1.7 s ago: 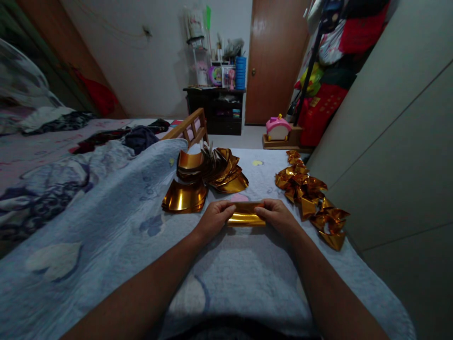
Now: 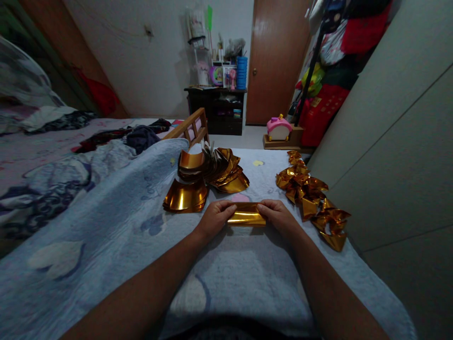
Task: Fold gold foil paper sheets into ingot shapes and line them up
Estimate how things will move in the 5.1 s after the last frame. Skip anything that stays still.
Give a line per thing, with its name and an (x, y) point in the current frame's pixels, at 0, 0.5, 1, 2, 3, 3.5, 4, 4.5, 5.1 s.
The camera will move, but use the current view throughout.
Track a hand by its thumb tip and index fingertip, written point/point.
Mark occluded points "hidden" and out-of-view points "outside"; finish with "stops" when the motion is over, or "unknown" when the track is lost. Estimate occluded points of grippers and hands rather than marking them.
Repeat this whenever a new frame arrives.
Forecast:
left hand: (239, 207)/(243, 209) (238, 207)/(242, 210) (239, 208)/(240, 211) (236, 209)/(235, 211) (232, 213)/(232, 211) (235, 215)/(238, 219) (241, 223)/(238, 218) (239, 224)/(236, 216) (239, 225)/(237, 211)
right hand: (255, 207)/(254, 215) (255, 206)/(256, 216) (256, 206)/(256, 213) (255, 209)/(258, 218) (251, 211)/(253, 215) (253, 211)/(254, 209) (248, 215)/(246, 217) (242, 221)/(246, 217) (243, 222)/(245, 217)

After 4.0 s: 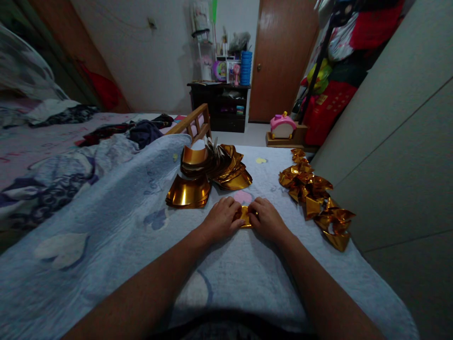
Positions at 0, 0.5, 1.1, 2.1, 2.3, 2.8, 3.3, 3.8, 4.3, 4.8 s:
left hand: (243, 220)/(240, 215) (241, 221)/(239, 213) (241, 222)/(240, 208) (235, 225)/(242, 216) (234, 226)/(242, 216) (233, 225)/(242, 216) (236, 224)/(243, 217) (232, 244)/(235, 227) (229, 242)/(233, 230) (231, 237)/(234, 228)
right hand: (251, 212)/(248, 214) (245, 218)/(249, 215) (246, 219)/(247, 215) (241, 223)/(247, 213) (249, 224)/(252, 204) (264, 223)/(262, 202) (248, 223)/(245, 224) (237, 222)/(245, 217) (262, 223)/(263, 213) (258, 221)/(256, 222)

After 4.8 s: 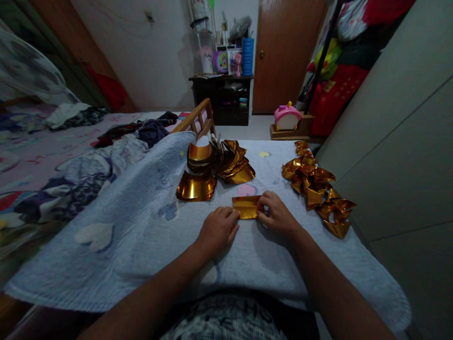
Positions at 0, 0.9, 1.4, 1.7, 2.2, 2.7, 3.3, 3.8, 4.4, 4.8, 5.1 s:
left hand: (236, 226)/(239, 218) (238, 215)/(242, 213) (240, 215)/(241, 217) (239, 214)/(240, 218) (237, 212)/(236, 217) (236, 213)/(235, 216) (236, 213)/(234, 217) (235, 214)/(233, 217) (235, 214)/(234, 214) (242, 218)/(243, 217) (243, 225)/(245, 223)

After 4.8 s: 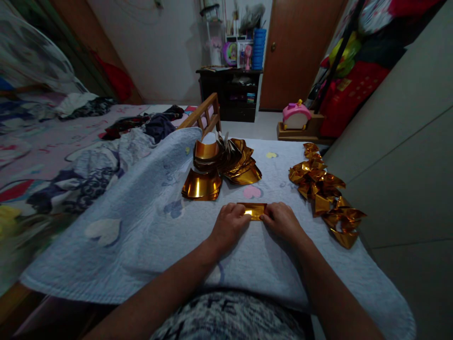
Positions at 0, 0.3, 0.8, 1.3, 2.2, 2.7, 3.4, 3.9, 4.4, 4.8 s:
left hand: (246, 219)/(247, 219) (247, 227)/(249, 224) (248, 230)/(256, 220) (248, 231)/(253, 224) (241, 230)/(246, 226) (240, 232)/(247, 225) (236, 233)/(246, 223) (239, 228)/(246, 218) (250, 215)/(249, 217) (251, 217)/(250, 219)
right hand: (264, 215)/(266, 218) (264, 215)/(267, 218) (274, 202)/(273, 202) (256, 213)/(255, 215) (246, 214)/(250, 202) (261, 216)/(263, 192) (276, 211)/(272, 192) (255, 218)/(254, 215) (250, 216)/(249, 215) (250, 216)/(251, 216)

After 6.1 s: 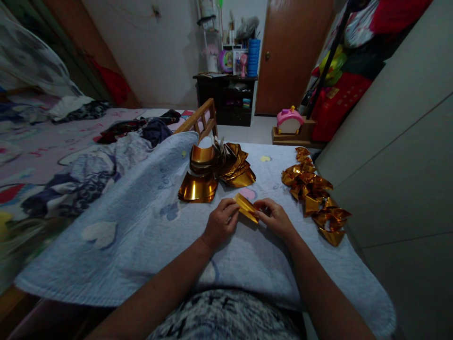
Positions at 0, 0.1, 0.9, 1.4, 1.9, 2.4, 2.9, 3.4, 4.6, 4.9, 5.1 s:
left hand: (237, 212)/(241, 207) (238, 214)/(242, 208) (237, 211)/(236, 206) (240, 211)/(243, 209) (246, 220)/(249, 206) (239, 211)/(243, 214) (242, 217)/(243, 209) (238, 210)/(240, 205) (237, 210)/(238, 205) (238, 211)/(238, 206) (241, 214)/(242, 210)
right hand: (255, 213)/(253, 207) (254, 213)/(253, 207) (250, 221)/(247, 218) (246, 223)/(244, 215) (248, 220)/(242, 210) (259, 205)/(262, 194) (258, 205)/(259, 206) (259, 204)/(262, 203) (252, 222)/(248, 212) (253, 217)/(250, 214) (253, 212)/(252, 214)

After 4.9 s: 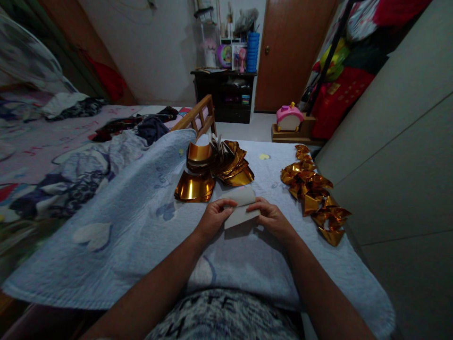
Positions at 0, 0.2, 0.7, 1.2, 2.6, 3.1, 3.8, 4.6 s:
left hand: (236, 211)/(236, 206) (239, 213)/(240, 210) (242, 221)/(241, 208) (239, 214)/(237, 211) (241, 215)/(235, 213) (241, 215)/(236, 214) (240, 212)/(234, 213) (234, 210)/(237, 210)
right hand: (251, 217)/(248, 214) (251, 212)/(250, 214) (251, 210)/(256, 207) (249, 210)/(249, 199) (249, 210)/(250, 211) (248, 211)/(252, 215) (252, 207)/(252, 208) (253, 206)/(252, 210)

